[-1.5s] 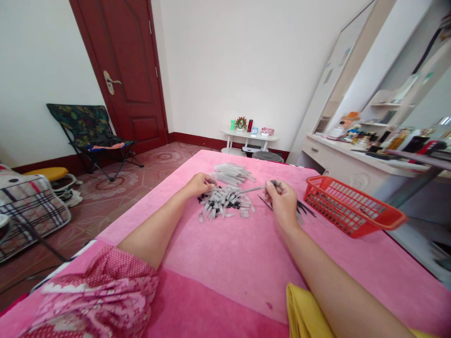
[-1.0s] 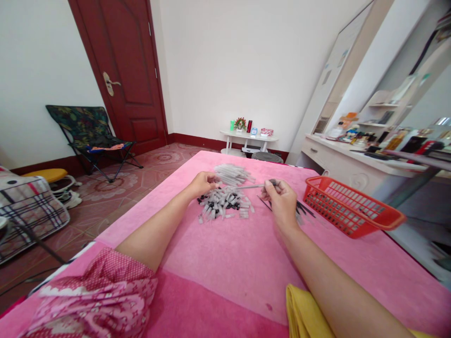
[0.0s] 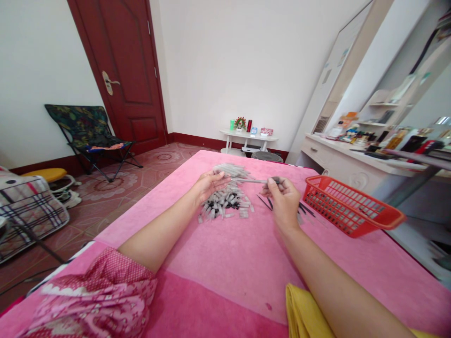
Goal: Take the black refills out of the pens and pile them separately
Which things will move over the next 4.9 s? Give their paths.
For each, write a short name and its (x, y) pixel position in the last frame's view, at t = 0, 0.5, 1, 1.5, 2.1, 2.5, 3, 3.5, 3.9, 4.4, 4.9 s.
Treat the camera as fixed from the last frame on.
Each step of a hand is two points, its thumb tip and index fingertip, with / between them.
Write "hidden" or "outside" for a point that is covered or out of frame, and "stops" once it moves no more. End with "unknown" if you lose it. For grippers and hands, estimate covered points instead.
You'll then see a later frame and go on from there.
grey translucent pen: (254, 181) (252, 181) (263, 195) (255, 202) (259, 202) (260, 199) (258, 186) (257, 188) (257, 189) (266, 183) (346, 163)
left hand: (225, 173)/(223, 174) (232, 178)/(232, 180) (260, 214)/(252, 220) (259, 224)/(250, 220) (256, 225)/(251, 221) (250, 216)/(249, 217) (244, 191)/(242, 198) (242, 188)/(241, 201) (242, 189)/(240, 200) (250, 192)/(251, 199) (223, 178)/(226, 178)
right hand: (271, 180)/(270, 181) (268, 180)/(268, 181) (272, 175)/(272, 179) (256, 189)/(256, 192) (260, 188)/(262, 193) (269, 183)/(266, 186) (274, 178)/(272, 179) (271, 185)/(267, 185) (271, 185)/(271, 190) (268, 180)/(269, 181) (336, 169)/(337, 168)

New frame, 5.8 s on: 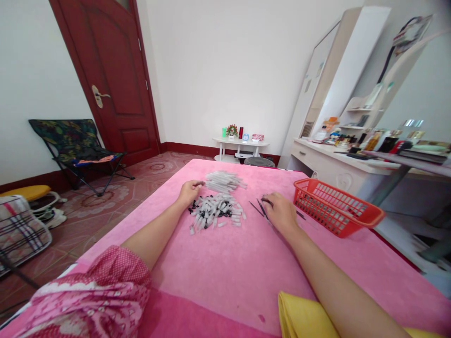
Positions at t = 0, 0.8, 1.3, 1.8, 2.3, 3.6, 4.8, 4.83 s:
grey translucent pen: hidden (216, 181) (217, 185) (225, 189) (231, 196) (228, 191) (235, 199) (235, 199)
black refill with grey tip: (258, 210) (257, 209) (252, 191) (256, 186) (253, 194) (241, 192) (246, 200) (246, 200)
left hand: (201, 186)/(206, 184) (215, 185)/(216, 183) (221, 187)/(222, 183) (223, 193)/(228, 189) (224, 198)/(232, 196) (216, 193)/(221, 189) (222, 202)/(230, 199) (223, 202)/(230, 199)
right hand: (266, 201)/(262, 199) (263, 214)/(265, 215) (262, 194)/(258, 192) (269, 188)/(263, 186) (263, 193)/(258, 193) (242, 203)/(238, 197) (247, 202)/(245, 199) (247, 202)/(245, 199)

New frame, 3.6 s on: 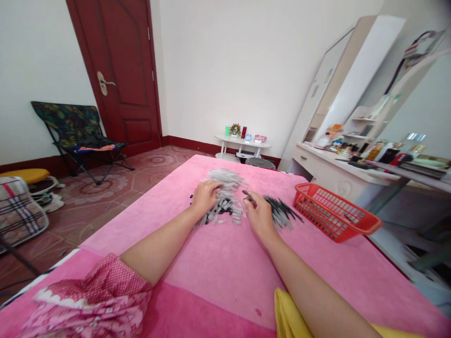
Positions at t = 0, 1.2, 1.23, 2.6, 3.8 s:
grey translucent pen: (231, 189) (237, 197) (237, 197) (239, 200) (239, 201)
black refill with grey tip: (244, 192) (249, 199) (249, 199) (248, 202) (248, 203)
left hand: (219, 190)/(224, 187) (225, 199)/(232, 197) (225, 199)/(232, 197) (226, 200)/(234, 199) (226, 201)/(236, 199)
right hand: (245, 202)/(241, 195) (250, 202)/(247, 198) (250, 202)/(247, 198) (249, 200)/(248, 209) (250, 199)/(249, 208)

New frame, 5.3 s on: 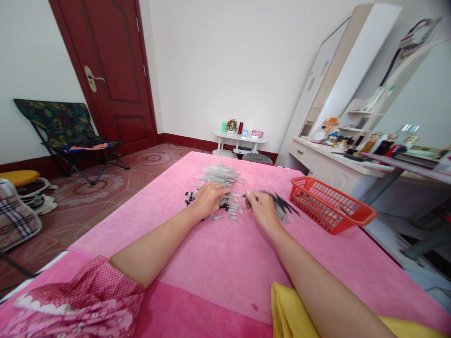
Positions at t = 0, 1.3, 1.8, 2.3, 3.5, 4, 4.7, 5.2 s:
grey translucent pen: (235, 194) (236, 197) (235, 197) (241, 185) (244, 180) (244, 183) (250, 194) (258, 190)
left hand: (224, 196)/(231, 194) (196, 193)/(200, 189) (200, 194)/(200, 192) (215, 186)/(213, 183) (228, 176)/(219, 188) (230, 177)/(220, 188) (232, 189)/(226, 199) (230, 180)/(224, 191)
right hand: (247, 193)/(246, 203) (246, 193)/(247, 196) (246, 193)/(247, 195) (256, 184)/(255, 185) (262, 181)/(260, 180) (261, 183)/(260, 191) (258, 198)/(262, 206) (265, 192)/(265, 199)

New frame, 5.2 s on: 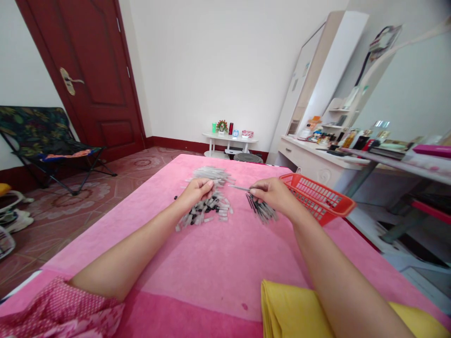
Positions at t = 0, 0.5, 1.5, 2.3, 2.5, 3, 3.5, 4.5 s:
grey translucent pen: (245, 190) (236, 188) (282, 171) (303, 180) (297, 180) (293, 182) hidden hidden
left hand: (217, 181)/(212, 193) (222, 185)/(216, 199) (209, 183)/(210, 184) (196, 185)/(197, 189) (197, 185)/(197, 190) (199, 189)/(200, 193) stops
right hand: (252, 191)/(253, 198) (246, 191)/(242, 191) (284, 177)/(283, 174) (301, 182)/(301, 179) (293, 182)/(292, 179) (286, 183)/(290, 179) (291, 184)/(303, 195) (289, 185)/(303, 194)

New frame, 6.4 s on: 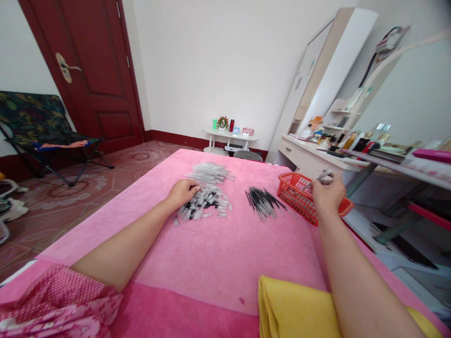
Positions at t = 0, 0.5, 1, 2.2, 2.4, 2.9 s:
empty translucent pen barrel: hidden hidden hidden (183, 167) (175, 158) (196, 183)
left hand: (199, 188)/(201, 189) (199, 188)/(201, 189) (193, 182)/(196, 182) (178, 176)/(181, 174) (182, 169)/(184, 169) (199, 184)/(203, 182)
right hand: (315, 181)/(322, 175) (318, 181)/(322, 175) (292, 175)/(289, 172) (255, 194)/(252, 192) (254, 198)/(256, 200) (258, 203)/(257, 205)

